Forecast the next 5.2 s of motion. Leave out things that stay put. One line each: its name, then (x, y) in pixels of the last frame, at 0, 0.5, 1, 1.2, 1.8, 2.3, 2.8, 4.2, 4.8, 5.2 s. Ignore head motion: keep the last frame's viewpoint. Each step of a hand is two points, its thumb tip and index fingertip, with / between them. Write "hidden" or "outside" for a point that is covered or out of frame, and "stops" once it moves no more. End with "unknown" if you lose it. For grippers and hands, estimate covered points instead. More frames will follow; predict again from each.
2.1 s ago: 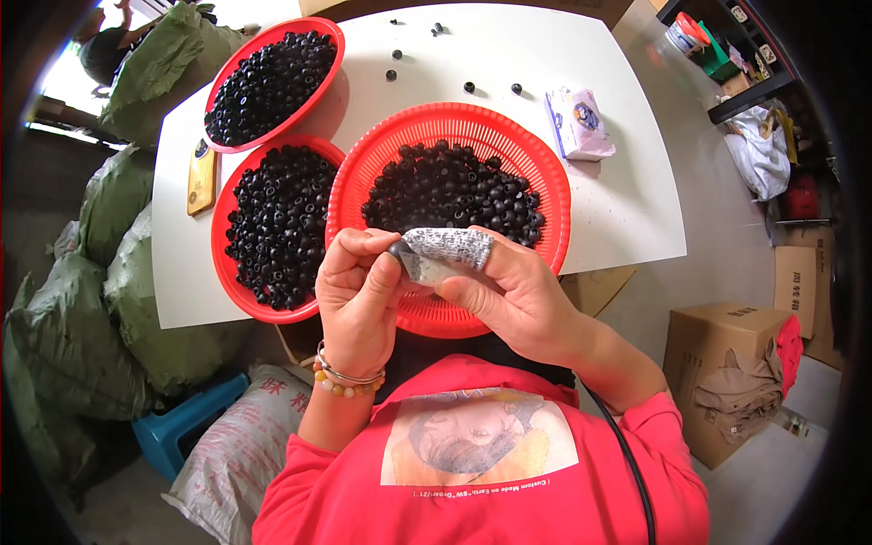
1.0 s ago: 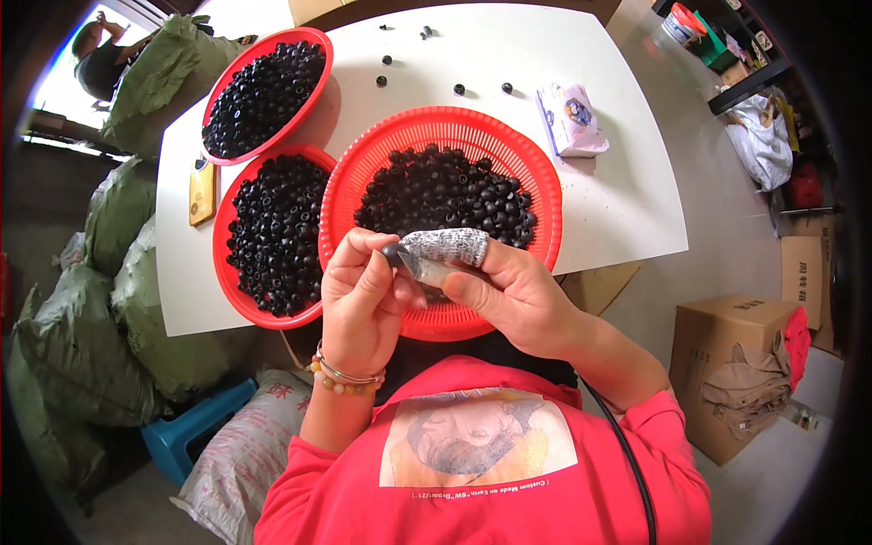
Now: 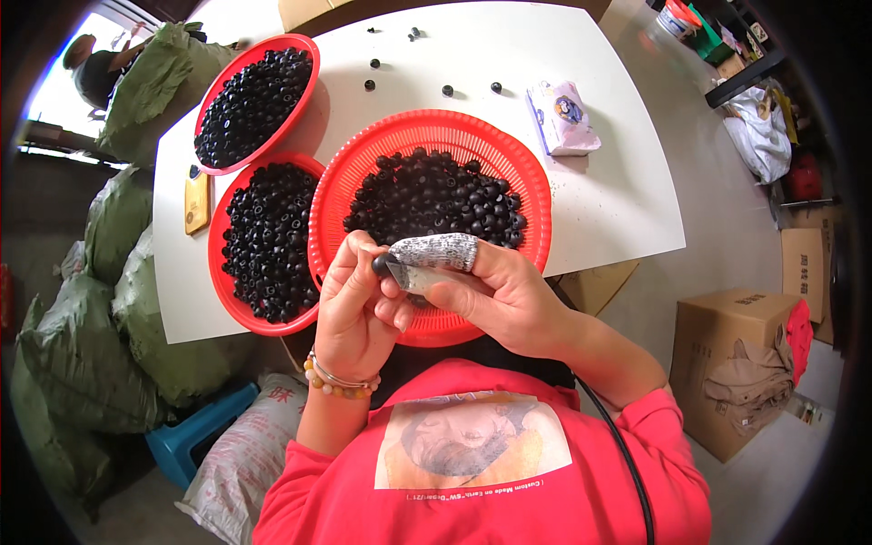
small metal trimming knife: (426, 279) (423, 287) (424, 279) (424, 274) (433, 279) (432, 283) (444, 261) (436, 264) (431, 215) (456, 214)
small black plastic cap: (381, 264) (384, 273) (387, 272) (389, 266) (393, 268) (396, 273) (389, 262) (397, 263) (405, 268) (266, 242)
left hand: (359, 254)/(369, 253) (363, 258)/(373, 256) (365, 258)/(373, 255) (368, 251)/(381, 251) (375, 251)/(386, 259) (376, 255)/(383, 264) (372, 261)/(384, 239) (393, 274)/(387, 254) (400, 278)/(394, 258) (258, 253)/(258, 237)
right hand: (434, 294)/(403, 261) (434, 295)/(409, 270) (430, 283)/(398, 255) (438, 282)/(402, 244) (449, 288)/(415, 251) (452, 290)/(417, 259) (457, 268)/(430, 237) (443, 270)/(421, 248) (421, 234)/(408, 206) (450, 237)/(440, 197)

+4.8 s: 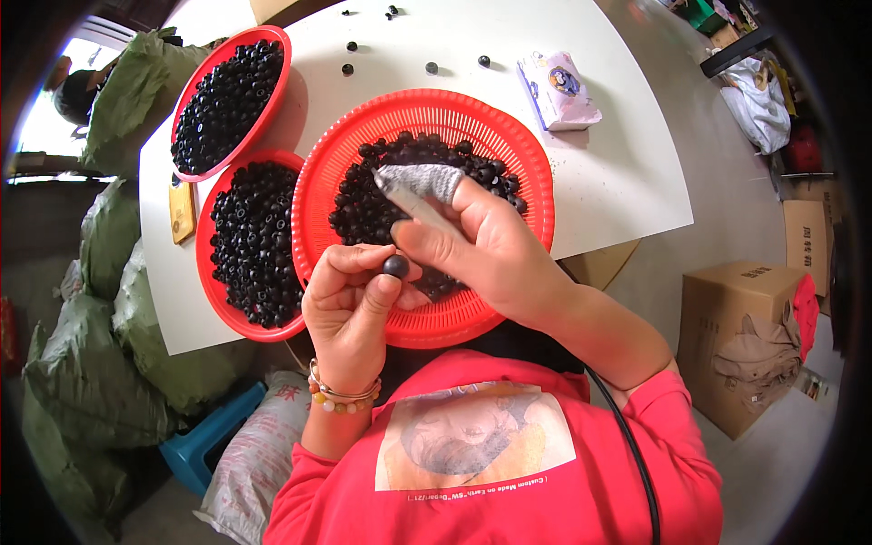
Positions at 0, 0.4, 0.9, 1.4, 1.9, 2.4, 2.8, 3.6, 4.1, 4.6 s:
small metal trimming knife: (418, 208) (447, 204) (472, 210) (477, 210) (467, 216) (422, 277) (420, 276) (415, 269) (413, 273) (416, 276)
small black plastic cap: (395, 267) (248, 249) hidden hidden hidden hidden hidden hidden hidden hidden
small black plastic cap: hidden hidden hidden hidden (394, 259) (372, 256) (379, 253) (374, 245) (370, 248) (373, 259)
left hand: (391, 278)/(382, 257) (241, 262)/(240, 245) (342, 261)/(336, 238) (388, 239)/(387, 235) (384, 260)/(385, 245) (353, 256)/(359, 247) (359, 254)/(367, 246) (358, 253)/(353, 247) (338, 239)/(357, 243) (341, 245)/(356, 248)
right hand: (408, 232)/(393, 200) (442, 231)/(428, 186) (464, 232)/(453, 186) (472, 236)/(456, 189) (464, 235)/(445, 192) (436, 299)/(407, 249) (432, 292)/(405, 248) (412, 280)/(397, 241) (421, 294)/(398, 241) (422, 289)/(394, 247)

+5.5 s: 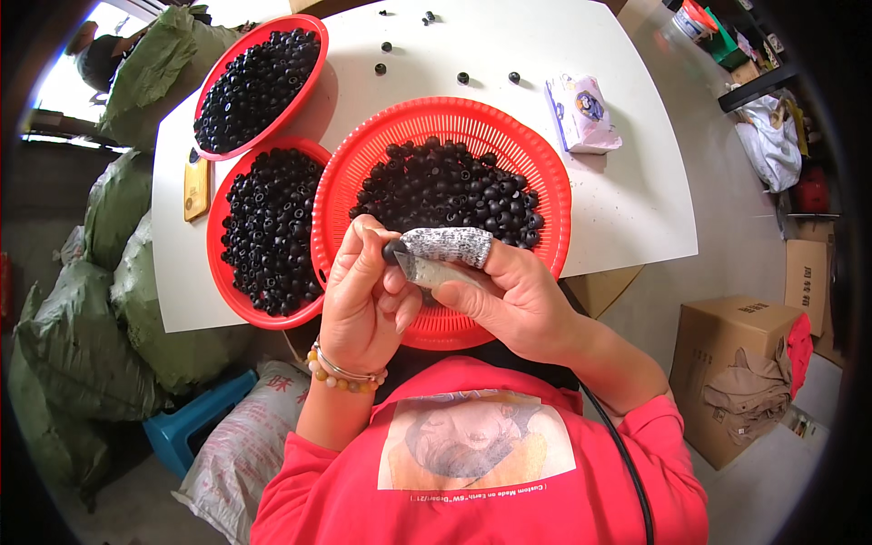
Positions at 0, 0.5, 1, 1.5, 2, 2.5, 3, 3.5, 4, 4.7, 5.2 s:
small metal trimming knife: (435, 274) (431, 269) (442, 222) (455, 215) (448, 274) (449, 276) (449, 284) (446, 273) (450, 229) (463, 215) (498, 217)
small black plastic cap: (394, 251) (393, 249) (406, 256) (408, 253) (400, 253) (408, 258) (408, 269) (407, 263) (415, 252) (405, 248) hidden
left hand: (362, 234)/(378, 240) (363, 232)/(378, 237) (373, 228)/(400, 250) (371, 229)/(409, 236) (361, 230)/(398, 222) (375, 232)/(406, 240) (383, 238)/(401, 254) (382, 235)/(400, 245) (385, 232)/(400, 244) (381, 236)/(395, 229) (209, 251)/(220, 236)
right hand: (446, 286)/(419, 250) (438, 282)/(415, 242) (454, 236)/(429, 210) (459, 228)/(440, 208) (461, 284)/(432, 236) (464, 288)/(436, 240) (464, 292)/(435, 259) (453, 283)/(428, 253) (456, 247)/(429, 222) (463, 231)/(446, 201) (486, 238)/(484, 191)

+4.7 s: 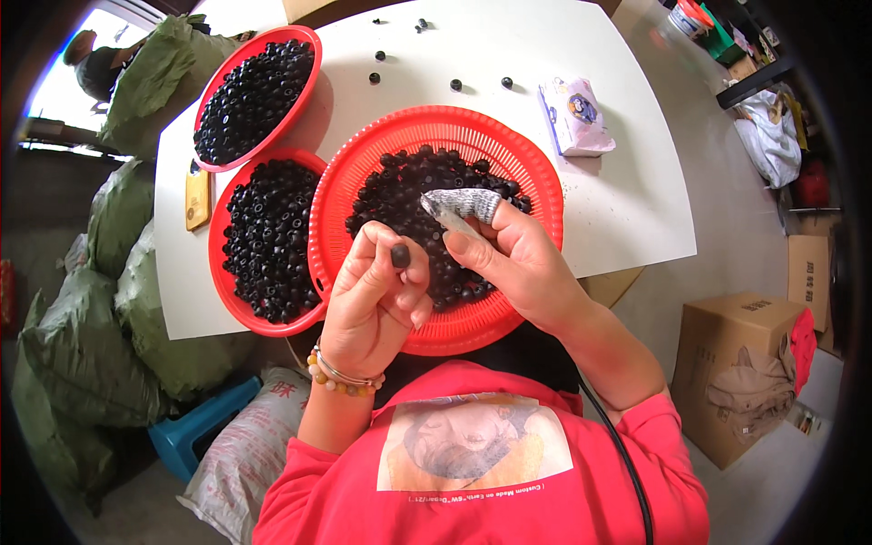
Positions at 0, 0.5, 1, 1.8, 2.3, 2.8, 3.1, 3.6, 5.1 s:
small metal trimming knife: (455, 223) (490, 224) (489, 224) (479, 233) (474, 234) (460, 251) (431, 264) (442, 262) (435, 288)
small black plastic cap: hidden hidden hidden hidden hidden hidden (412, 287) (399, 289) (397, 262)
left hand: (376, 245)/(389, 239) (211, 260)/(221, 245) (393, 254)/(394, 244) (378, 260)/(380, 255) (375, 255)/(378, 246) (403, 282)/(407, 267) (406, 293)/(413, 267) (391, 294)/(394, 258) (389, 273)/(390, 248)
right hand: (455, 239)/(439, 210) (479, 246)/(476, 199) (477, 242)/(473, 198) (462, 253)/(459, 206) (458, 252)/(457, 214) (448, 263)/(434, 225) (425, 287)/(409, 250) (450, 276)/(426, 254) (435, 306)/(424, 258)

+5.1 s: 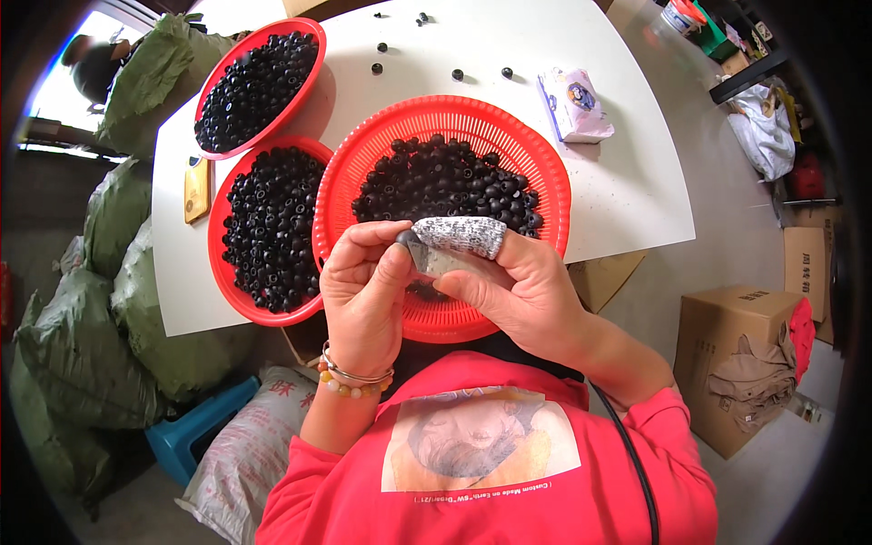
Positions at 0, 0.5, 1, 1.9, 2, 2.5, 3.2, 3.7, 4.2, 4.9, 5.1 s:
small metal trimming knife: (446, 263) (432, 253) (432, 266) (435, 264) (433, 265) (435, 276) (443, 262) (447, 261) (444, 257) (443, 213) (443, 202)
small black plastic cap: (406, 238) (396, 237) (387, 240) (392, 244) (391, 241) (393, 257) (404, 253) (406, 239) (406, 238) (418, 244) (415, 244)
left hand: (398, 249)/(398, 224) (389, 253)/(386, 227) (372, 249)/(382, 223) (376, 249)/(385, 231) (368, 244)/(383, 229) (362, 242)/(391, 249) (376, 238)/(398, 245) (385, 242)/(394, 230) (395, 244)/(397, 224) (407, 244)/(410, 228) (401, 247)/(404, 227)
right hand: (446, 281)/(434, 233) (433, 266)/(420, 230) (438, 285)/(421, 237) (441, 283)/(422, 237) (440, 285)/(420, 242) (446, 297)/(420, 246) (450, 277)/(428, 238) (456, 281)/(434, 234) (452, 273)/(435, 236) (441, 230)/(424, 205) (435, 221)/(418, 203)

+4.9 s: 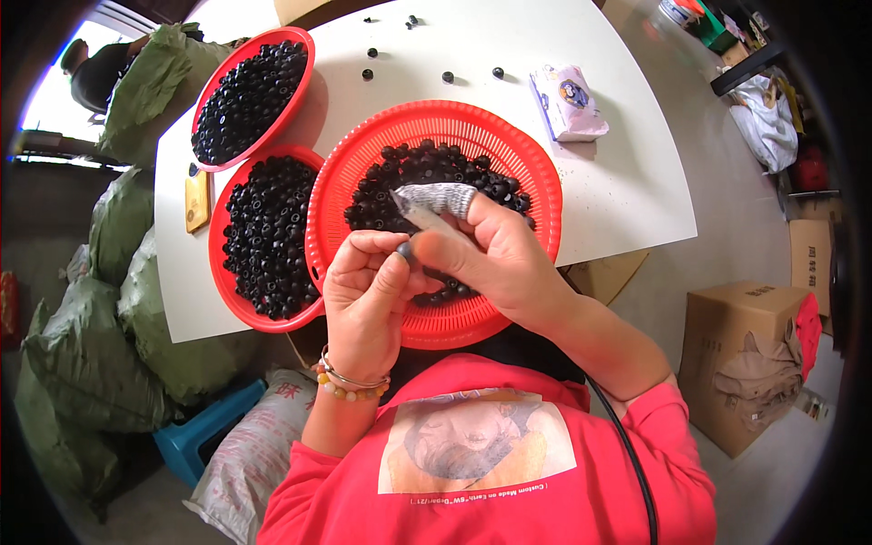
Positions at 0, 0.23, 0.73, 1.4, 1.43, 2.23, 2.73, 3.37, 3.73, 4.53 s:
small metal trimming knife: (429, 221) (429, 210) (427, 256) (424, 262) (424, 263) (421, 282) (426, 282) (431, 284) (431, 275) (419, 221)
small black plastic cap: (406, 252) (402, 253) (387, 239) (386, 244) (386, 245) (384, 259) (389, 272) (389, 268) (395, 267) (401, 256)
left hand: (395, 253)/(398, 236) (389, 255)/(392, 236) (374, 250)/(378, 228) (378, 258)/(376, 237) (378, 259)/(376, 238) (355, 251)/(379, 251) (361, 255)/(384, 259) (363, 253)/(386, 258) (371, 254)/(391, 259) (392, 260)/(388, 247)
right hand: (426, 239)/(411, 213) (420, 230)/(406, 211) (437, 268)/(417, 232) (430, 279)/(411, 240) (430, 279)/(411, 240) (433, 303)/(410, 246) (440, 302)/(406, 256) (445, 302)/(410, 256) (445, 288)/(420, 255) (414, 238)/(401, 212)

